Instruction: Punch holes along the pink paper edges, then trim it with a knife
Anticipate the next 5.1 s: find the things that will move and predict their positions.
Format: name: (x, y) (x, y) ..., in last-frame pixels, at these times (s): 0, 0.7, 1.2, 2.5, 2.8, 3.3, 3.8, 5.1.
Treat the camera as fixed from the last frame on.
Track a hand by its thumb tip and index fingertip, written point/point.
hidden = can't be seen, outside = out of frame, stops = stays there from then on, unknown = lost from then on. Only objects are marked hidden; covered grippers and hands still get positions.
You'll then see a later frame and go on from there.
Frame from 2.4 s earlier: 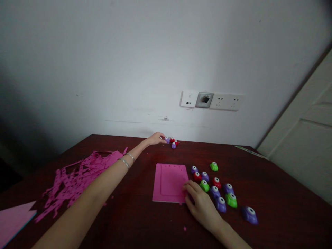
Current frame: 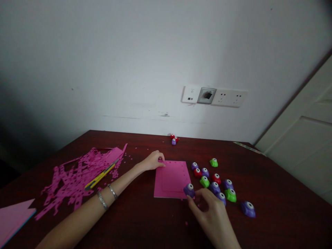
small pink punched paper: (175, 177) (174, 169) (175, 168) (176, 169) (176, 169) (177, 170) (178, 173) (176, 178)
left hand: (166, 166)/(164, 163) (164, 158)/(164, 159) (165, 158)/(163, 158) (166, 160)/(164, 159) (166, 159)/(164, 159) (166, 160)/(165, 161) (167, 163)/(166, 163) (168, 165)/(166, 163)

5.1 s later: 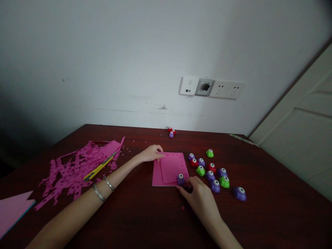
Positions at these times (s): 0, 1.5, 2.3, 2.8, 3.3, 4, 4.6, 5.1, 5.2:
purple craft punch: (181, 179) (177, 178) (174, 175) stops
left hand: (165, 156)/(164, 155) (164, 159)/(166, 161) (166, 152)/(168, 155) (164, 163)/(163, 169) (164, 162)/(163, 167) (178, 173)/(166, 178) (177, 175)/(168, 178) (167, 160)/(166, 160) (168, 165)/(166, 162)
right hand: (181, 185)/(186, 187) (179, 184)/(181, 185) (178, 170)/(183, 178) (173, 163)/(180, 179) (170, 164)/(182, 178) (170, 173)/(180, 179) (168, 174)/(179, 178) (171, 174)/(179, 176) (170, 176)/(179, 180)

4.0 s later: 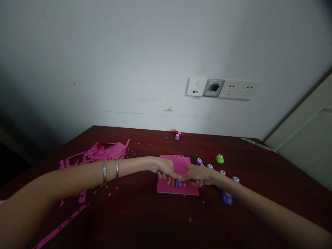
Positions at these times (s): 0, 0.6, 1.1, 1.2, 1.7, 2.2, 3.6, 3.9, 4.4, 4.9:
purple craft punch: (179, 183) (179, 183) (178, 183) (179, 182) (178, 190) (204, 150) stops
left hand: (185, 180)/(172, 185) (184, 183)/(174, 185) (173, 165)/(171, 164) (174, 170)/(171, 167) (174, 172)/(171, 166) (174, 172)/(170, 166) (169, 164)/(170, 164) (167, 163)/(169, 163) (171, 144)/(171, 142) (176, 141)/(175, 138)
right hand: (176, 180)/(186, 187) (174, 181)/(186, 186) (177, 180)/(185, 183) (176, 183)/(186, 188) (177, 192)/(183, 199) (201, 150)/(205, 154) (191, 190)/(184, 182) (192, 189)/(185, 184) (194, 186)/(190, 188) (195, 185)/(191, 187)

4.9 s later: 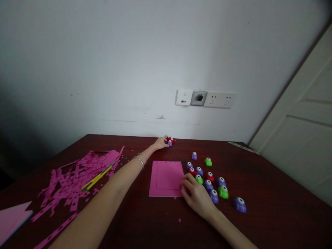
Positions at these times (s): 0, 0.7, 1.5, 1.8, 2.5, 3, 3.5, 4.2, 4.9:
purple craft punch: (170, 143) (170, 143) (168, 165) (169, 170) (171, 170) (176, 178) (172, 187) (173, 188) (177, 185)
small pink punched paper: (170, 176) (170, 176) (170, 176) (170, 176) (170, 176) (170, 176) (170, 176) (170, 174) (169, 165)
left hand: (169, 147)/(168, 144) (170, 146)/(169, 144) (167, 170)/(168, 163) (169, 176)/(169, 167) (169, 175)/(171, 168) (162, 163)/(161, 162) (160, 168)/(160, 163) (161, 168)/(160, 163) (159, 156)/(159, 158)
right hand: (184, 187)/(180, 189) (184, 187)/(181, 190) (184, 187)/(181, 190) (182, 179)/(181, 182) (169, 171)/(174, 179) (178, 181)/(179, 185) (173, 192)/(173, 193) (175, 194)/(173, 188) (178, 190)/(179, 190)

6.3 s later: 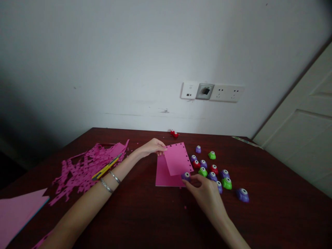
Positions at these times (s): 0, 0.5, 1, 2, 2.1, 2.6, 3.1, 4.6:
purple craft punch: (186, 176) (185, 177) (184, 178) (178, 177) stops
small pink punched paper: (178, 159) (178, 161) (179, 164) (177, 165) (177, 166) (177, 168) (177, 168) (175, 162)
left hand: (167, 151)/(167, 152) (168, 152)/(168, 154) (168, 155)/(169, 157) (169, 156)/(169, 158) (169, 156)/(168, 158) (165, 152)/(166, 152) (176, 158)/(171, 164) (182, 173)/(171, 178)
right hand: (186, 179)/(187, 182) (185, 180)/(186, 183) (184, 180)/(187, 185) (178, 179)/(182, 183) (178, 180)/(181, 182) (185, 183)/(186, 185) (178, 173)/(186, 182) (172, 172)/(183, 183)

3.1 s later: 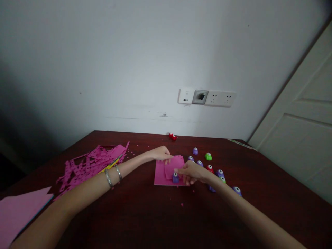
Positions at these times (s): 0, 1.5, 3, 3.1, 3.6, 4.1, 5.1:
purple craft punch: (176, 178) (174, 176) (172, 177) (172, 179) (206, 152) (203, 157) hidden
left hand: (174, 157)/(169, 163) (179, 171)/(169, 177) (170, 163)/(167, 162) (170, 163)/(167, 162) (169, 163)/(167, 162) (169, 163)/(167, 162) (156, 150)/(158, 150)
right hand: (176, 171)/(182, 179) (170, 171)/(180, 181) (170, 177)/(175, 182) (169, 180)/(174, 184) (202, 152)/(208, 160) (200, 157)/(205, 160) (179, 139)/(180, 137)

